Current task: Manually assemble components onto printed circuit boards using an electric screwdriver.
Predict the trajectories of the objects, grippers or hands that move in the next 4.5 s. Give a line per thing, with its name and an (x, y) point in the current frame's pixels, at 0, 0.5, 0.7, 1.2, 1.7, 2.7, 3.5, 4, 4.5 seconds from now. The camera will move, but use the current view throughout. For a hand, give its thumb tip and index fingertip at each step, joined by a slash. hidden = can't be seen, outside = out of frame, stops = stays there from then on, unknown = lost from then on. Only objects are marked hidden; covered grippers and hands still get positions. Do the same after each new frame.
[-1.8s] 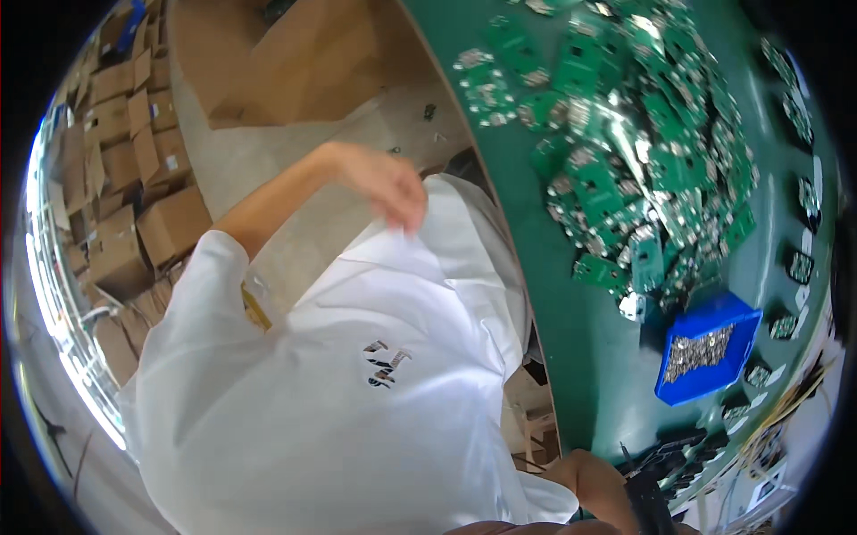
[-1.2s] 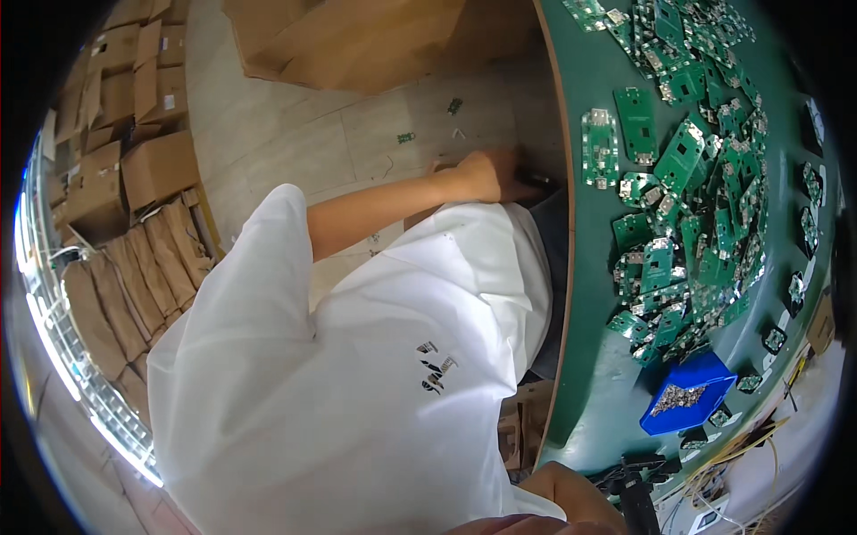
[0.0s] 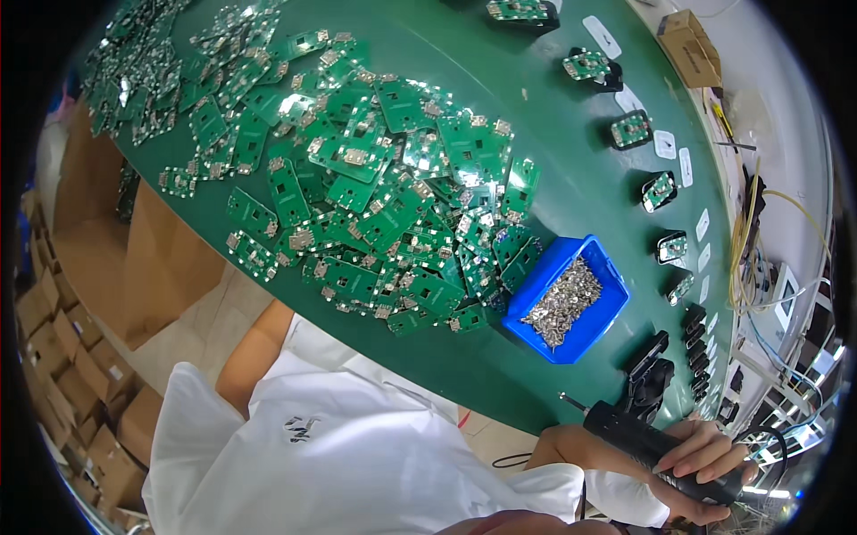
black electric screwdriver: (659, 452) (660, 420) (658, 397) (663, 401) (685, 395) (677, 396) (675, 398) (681, 395) hidden
black smartphone: hidden (300, 267) (310, 271) (315, 272) (316, 270) (315, 271) (315, 269) (313, 270) (322, 259)
left hand: (303, 249)/(329, 233) (311, 280)/(306, 243) (308, 300)/(302, 260) (310, 304)/(300, 274) (309, 304)/(300, 281) (308, 302)/(300, 278) (310, 301)/(298, 276) (309, 299)/(297, 270) (328, 281)/(325, 253)
right hand: (718, 520)/(730, 477) (716, 461)/(693, 454) (747, 462)/(751, 442) (767, 493)/(771, 463) (774, 489)/(790, 450) (775, 447)/(765, 476) (775, 444)/(761, 468) (775, 444)/(760, 462) (746, 481)/(732, 491)

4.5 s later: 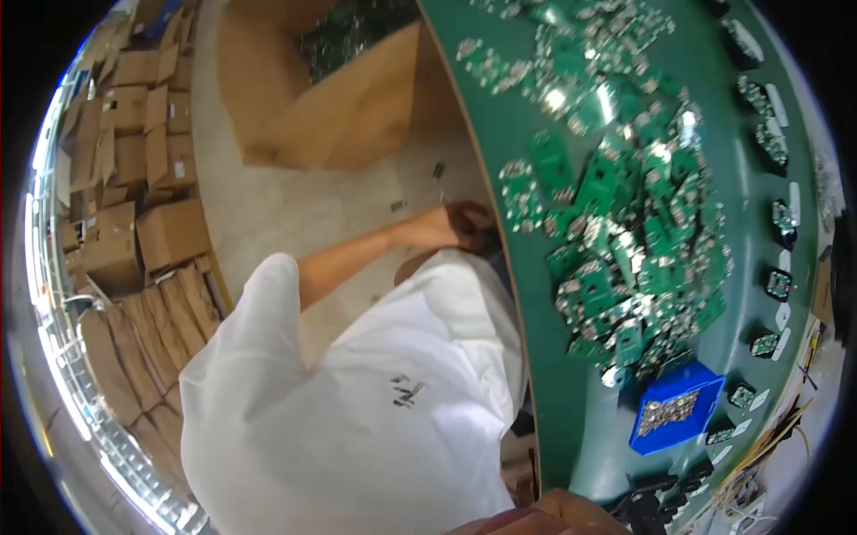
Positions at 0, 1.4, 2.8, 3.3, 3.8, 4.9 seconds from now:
black electric screwdriver: hidden outside (709, 515) (708, 511) (715, 505) outside
left hand: (472, 247)/(483, 221) (625, 432)/(647, 435) (644, 397)/(663, 399) unknown

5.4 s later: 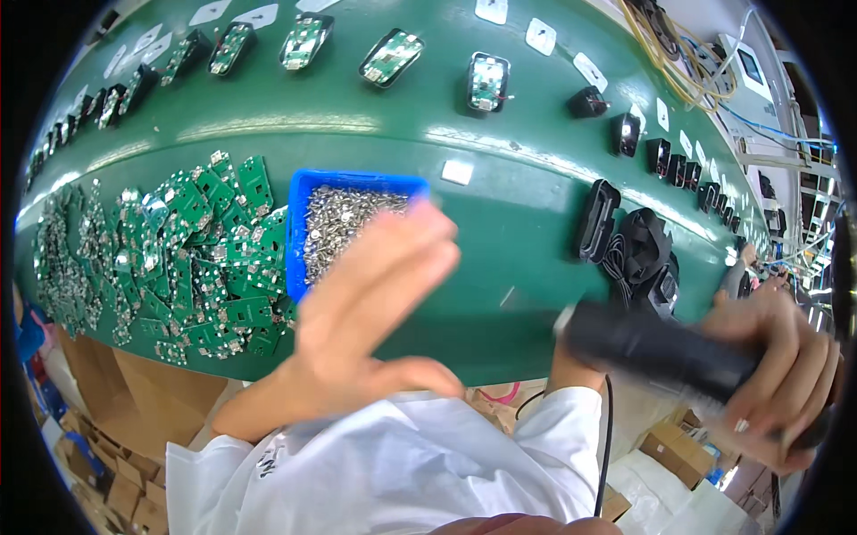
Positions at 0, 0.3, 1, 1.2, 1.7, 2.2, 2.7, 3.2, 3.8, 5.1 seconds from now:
black electric screwdriver: (683, 358) (732, 155) (700, 132) (697, 131) (697, 139) (675, 414) (669, 415) (764, 222) (717, 158) (707, 142)
left hand: (454, 364)/(450, 269) (366, 268)/(370, 250) (367, 277)/(381, 262) (367, 276)/(384, 258) (378, 300)/(393, 282) (475, 381)/(501, 371) (488, 415)/(515, 380) (370, 265)/(369, 252) (356, 266)/(353, 267) (349, 262)/(359, 255)

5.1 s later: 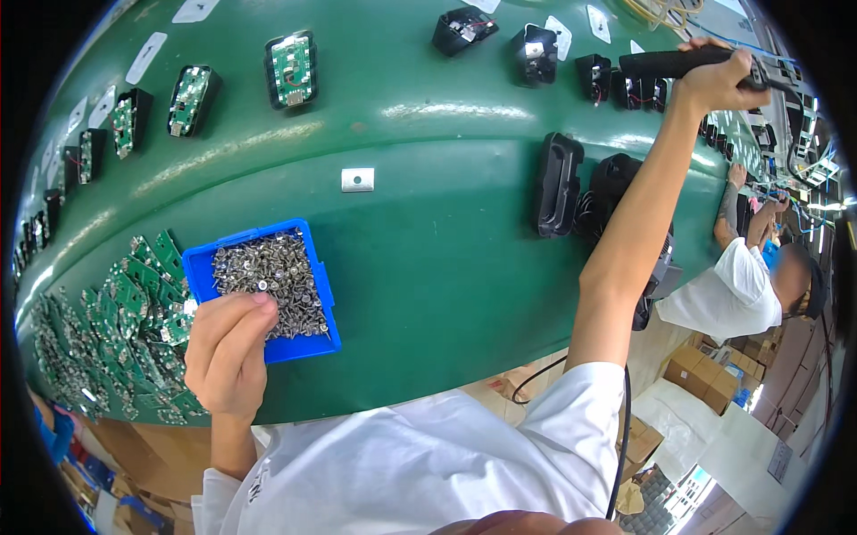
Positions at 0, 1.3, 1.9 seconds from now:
black electric screwdriver: (686, 63) (665, 451) (656, 430)
left hand: (268, 314)/(268, 310) (427, 451)/(426, 456) (435, 454)/(431, 452)

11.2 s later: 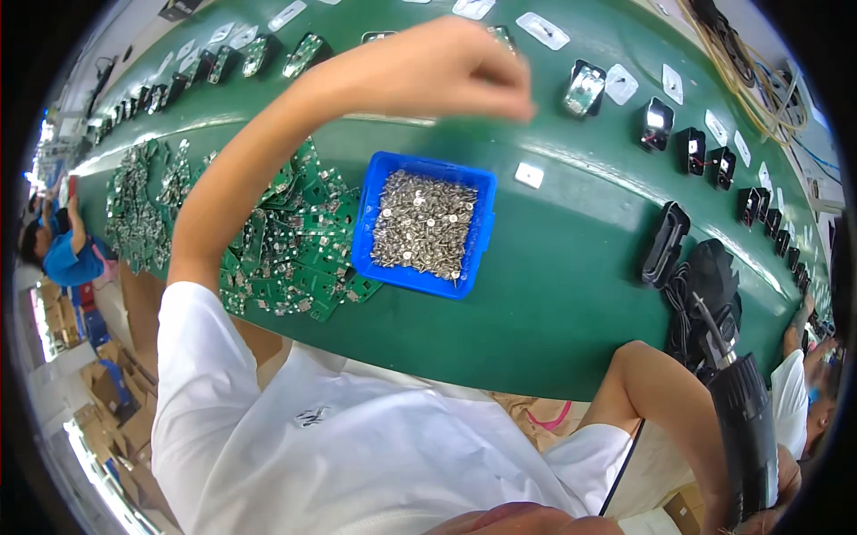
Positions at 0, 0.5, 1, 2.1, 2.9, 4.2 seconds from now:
black electric screwdriver: hidden (814, 289) (770, 155) (764, 156) (567, 520) (779, 164)
left hand: (512, 114)/(498, 113) (414, 244)/(423, 235) (423, 253)/(430, 242) (441, 276)/(447, 261) (411, 438)/(425, 429) (429, 252)/(424, 248)

